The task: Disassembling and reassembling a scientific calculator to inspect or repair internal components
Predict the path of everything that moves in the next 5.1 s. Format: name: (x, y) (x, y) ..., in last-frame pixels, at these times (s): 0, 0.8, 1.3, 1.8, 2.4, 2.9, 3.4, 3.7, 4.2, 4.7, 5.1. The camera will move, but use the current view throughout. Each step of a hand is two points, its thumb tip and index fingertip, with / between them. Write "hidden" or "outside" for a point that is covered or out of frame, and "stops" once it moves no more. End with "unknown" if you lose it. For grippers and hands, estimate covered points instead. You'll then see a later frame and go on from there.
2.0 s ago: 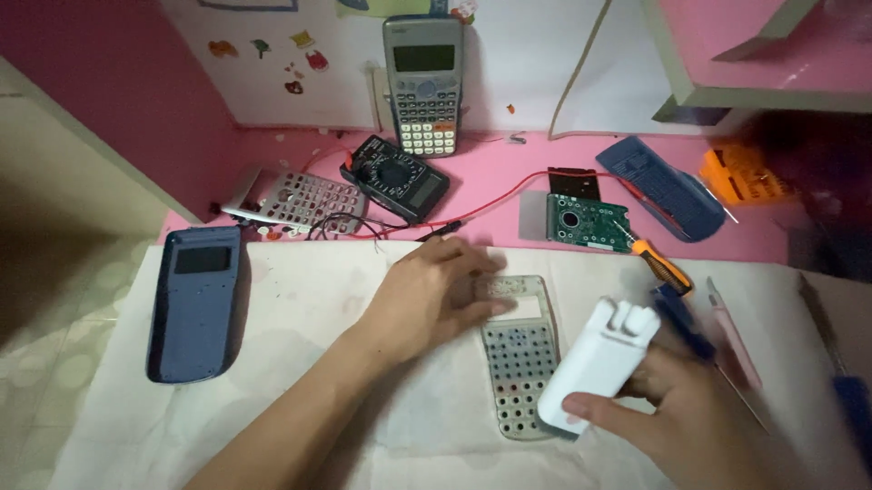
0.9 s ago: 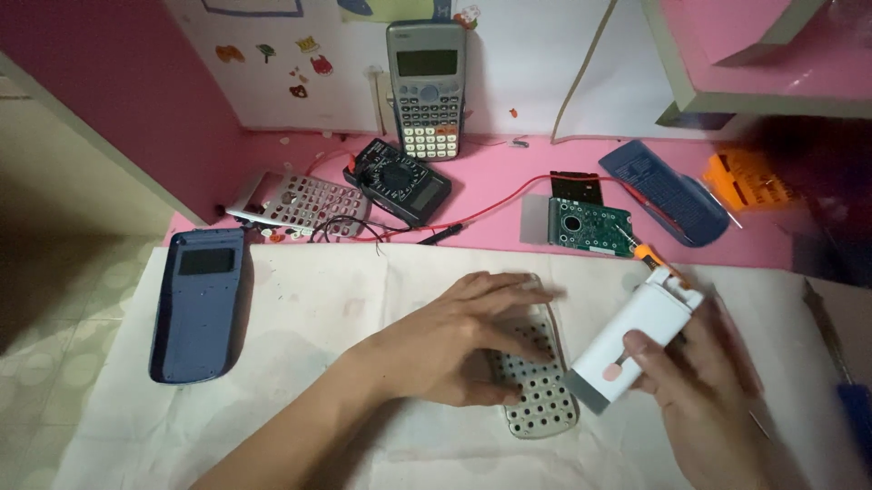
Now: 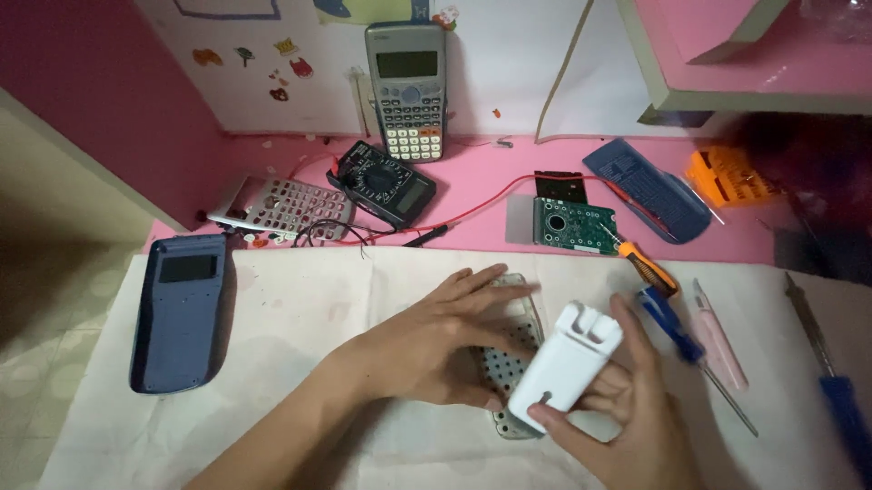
white cleaning brush: (564, 367) (625, 358) (684, 366) (710, 326) stops
white calculator front casing with keypad: (511, 357) (519, 357) (515, 355) (512, 359) (515, 362) (492, 325) (486, 306) (486, 311) (480, 304) (480, 295) (457, 282)
green circuit board with LCD: (563, 223) (563, 223) (563, 223) (563, 223) (563, 223) (563, 223) (566, 220) (566, 219) (586, 201) (541, 271) (505, 287)
left hand: (500, 412)/(529, 364) (501, 409)/(531, 362) (493, 365)/(508, 287) (482, 296)/(484, 273) (483, 286)/(479, 272) (466, 252)/(458, 233) (463, 244)/(447, 212) (461, 248)/(444, 216) (445, 239)/(438, 220) (440, 233)/(438, 222) (426, 226)/(422, 214)
right hand: (537, 421)/(617, 300) (570, 403)/(694, 326) (679, 370)/(756, 309) (513, 435)/(528, 384) (499, 437)/(512, 391) (581, 292)/(585, 256) (549, 248)/(547, 195) (547, 257)/(545, 189) (580, 186)/(586, 149) (553, 226)/(554, 214) (522, 249)/(516, 223)

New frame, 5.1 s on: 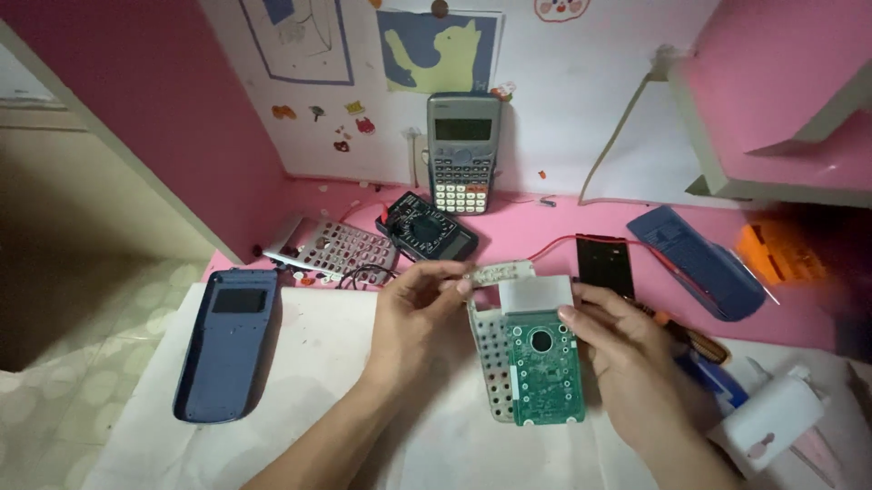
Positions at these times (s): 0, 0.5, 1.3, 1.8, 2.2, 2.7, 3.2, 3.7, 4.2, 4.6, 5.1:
white calculator front casing with keypad: (496, 343) (510, 346) (518, 348) (523, 351) (525, 353) (528, 355) (531, 354) (534, 356) (533, 357) (535, 358) (527, 348)
green circuit board with LCD: (542, 350) (532, 365) (540, 365) (547, 368) (547, 369) (551, 370) (554, 372) (553, 372) (552, 372) (555, 367) (619, 331)
left hand: (470, 284)/(467, 271) (474, 292)/(473, 276) (482, 300)/(486, 275) (484, 305)/(488, 277) (486, 308)/(493, 272) (491, 313)/(495, 277) (491, 314)/(495, 278) (493, 318)/(498, 282) (496, 319)/(499, 283) (495, 316)/(499, 282) (480, 301)/(480, 274)
right hand: (563, 315)/(558, 286) (555, 321)/(553, 309) (560, 319)/(563, 309) (564, 325)/(567, 308) (562, 322)/(565, 311) (568, 321)/(566, 313) (564, 324)/(568, 312) (566, 321)/(565, 306) (552, 325)/(561, 306) (564, 320)/(560, 310) (600, 311)/(611, 308)

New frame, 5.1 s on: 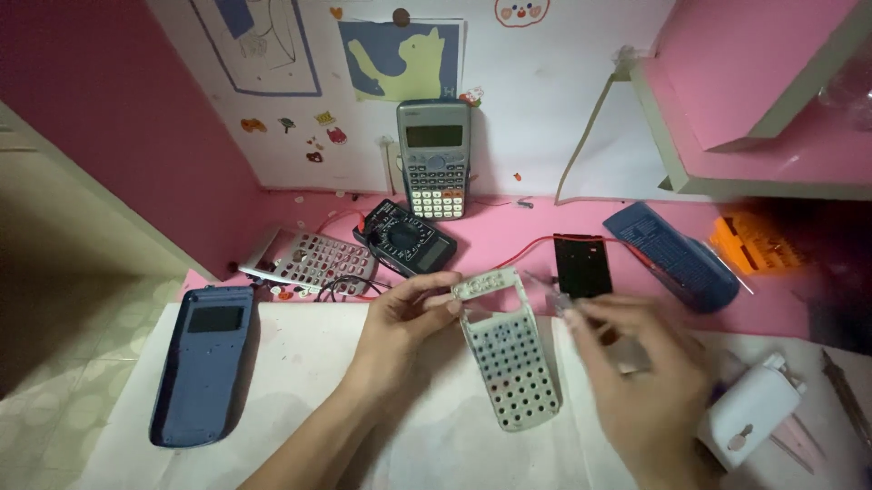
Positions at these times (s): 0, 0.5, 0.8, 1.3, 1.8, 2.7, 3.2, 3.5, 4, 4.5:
green circuit board with LCD: (593, 331) (513, 354) (525, 344) (537, 375) (522, 373) (532, 379) stops
left hand: (458, 306)/(457, 279) (460, 309)/(459, 282) (460, 307)/(459, 281) (460, 307)/(459, 282) (465, 316)/(465, 284) (468, 320)/(469, 289) (470, 320)/(471, 288) (469, 321)/(470, 288) (469, 320)/(470, 287) (475, 329)/(469, 292)
right hand: (574, 312)/(584, 309) (478, 359)/(494, 329) (487, 369)/(509, 311) (534, 332)/(530, 307) (541, 320)/(538, 300) (543, 320)/(550, 309) (546, 316)/(559, 311) (543, 317)/(558, 314) (543, 318)/(559, 313) (539, 319)/(552, 315)

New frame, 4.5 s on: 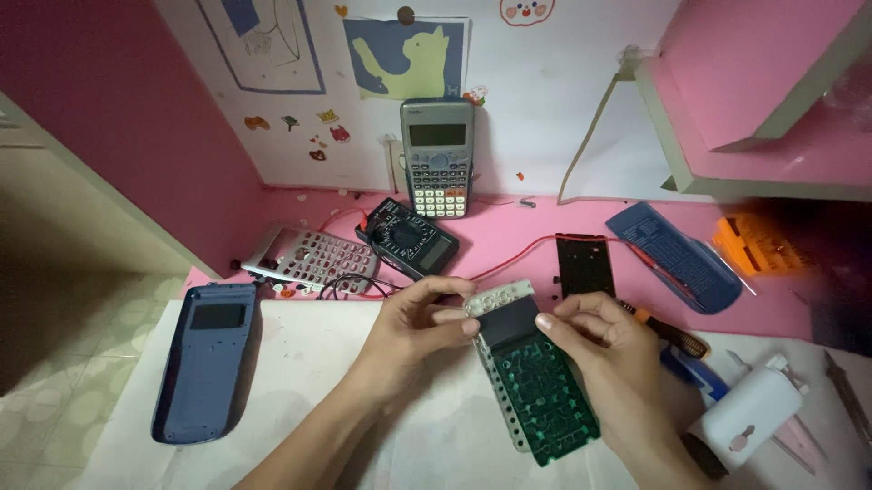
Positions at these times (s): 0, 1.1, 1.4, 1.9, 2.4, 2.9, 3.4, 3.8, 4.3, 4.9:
white calculator front casing with keypad: (518, 363) (514, 373) (513, 368) (509, 361) (504, 353) stops
green circuit board with LCD: (537, 378) (523, 385) (517, 383) (511, 371) (505, 358) stops
left hand: (478, 329)/(472, 292) (477, 327)/(476, 296) (486, 343)/(491, 283) (490, 379)/(487, 264) (485, 367)/(476, 258) (485, 362)/(485, 263) (482, 353)/(482, 262) stops
right hand: (541, 320)/(555, 316) (529, 320)/(531, 327) (529, 318)/(537, 334) (531, 313)/(536, 330) (533, 338)/(523, 326) (534, 333)/(528, 337) (535, 327)/(534, 332) (535, 330)/(531, 330) (534, 327)/(539, 318) (536, 330)/(534, 321)

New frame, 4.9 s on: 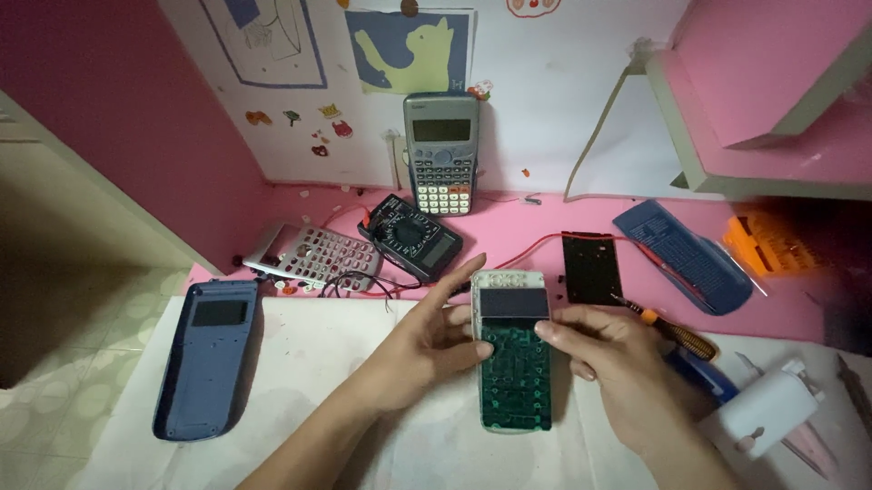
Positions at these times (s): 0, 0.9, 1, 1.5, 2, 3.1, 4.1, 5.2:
green circuit board with LCD: (515, 358) (544, 343) (541, 345) (540, 361) (546, 367) (537, 389) (525, 374) (528, 376)
left hand: (488, 352)/(486, 260) (487, 346)/(488, 267) (491, 347)/(496, 265) (491, 349)/(495, 269) (493, 340)/(491, 274) (491, 336)/(489, 261) (481, 326)/(493, 275) (483, 319)/(499, 283)
right hand: (542, 330)/(540, 321) (537, 339)/(537, 344) (525, 340)/(525, 341) (500, 348)/(518, 319) (545, 325)/(559, 302) (562, 338)/(549, 328) (557, 328)/(549, 320) (548, 324)/(571, 329)

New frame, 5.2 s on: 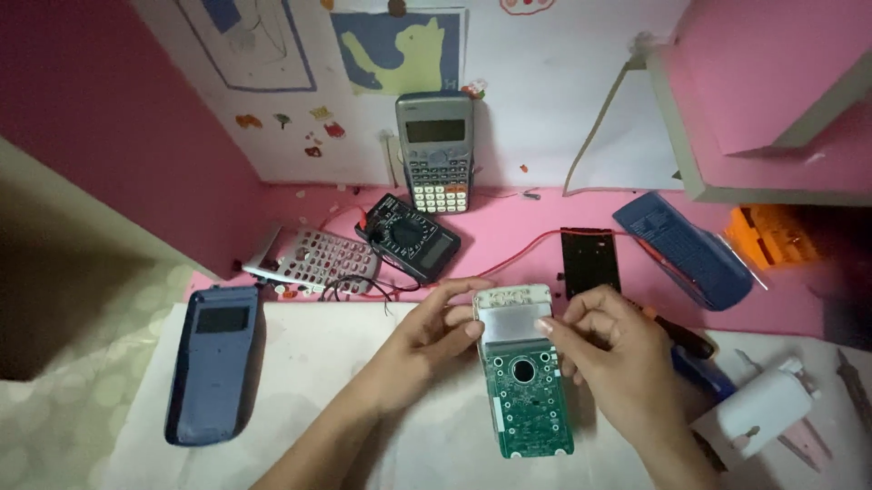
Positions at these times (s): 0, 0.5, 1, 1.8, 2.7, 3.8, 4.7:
white calculator front casing with keypad: (520, 363) (523, 373) (520, 372) (519, 375) (496, 366) stops
green circuit board with LCD: (525, 378) (527, 385) (524, 383) (520, 384) (498, 372) stops
left hand: (479, 326)/(494, 289) (481, 332)/(497, 294) (481, 330)/(496, 295) (490, 337)/(500, 297) (469, 322)/(478, 288) stops
right hand: (544, 327)/(567, 331) (536, 329)/(566, 331) (524, 327)/(557, 329) (526, 325)/(544, 331) (508, 464)/(494, 406) (501, 449)/(476, 410) (541, 340)/(545, 329)

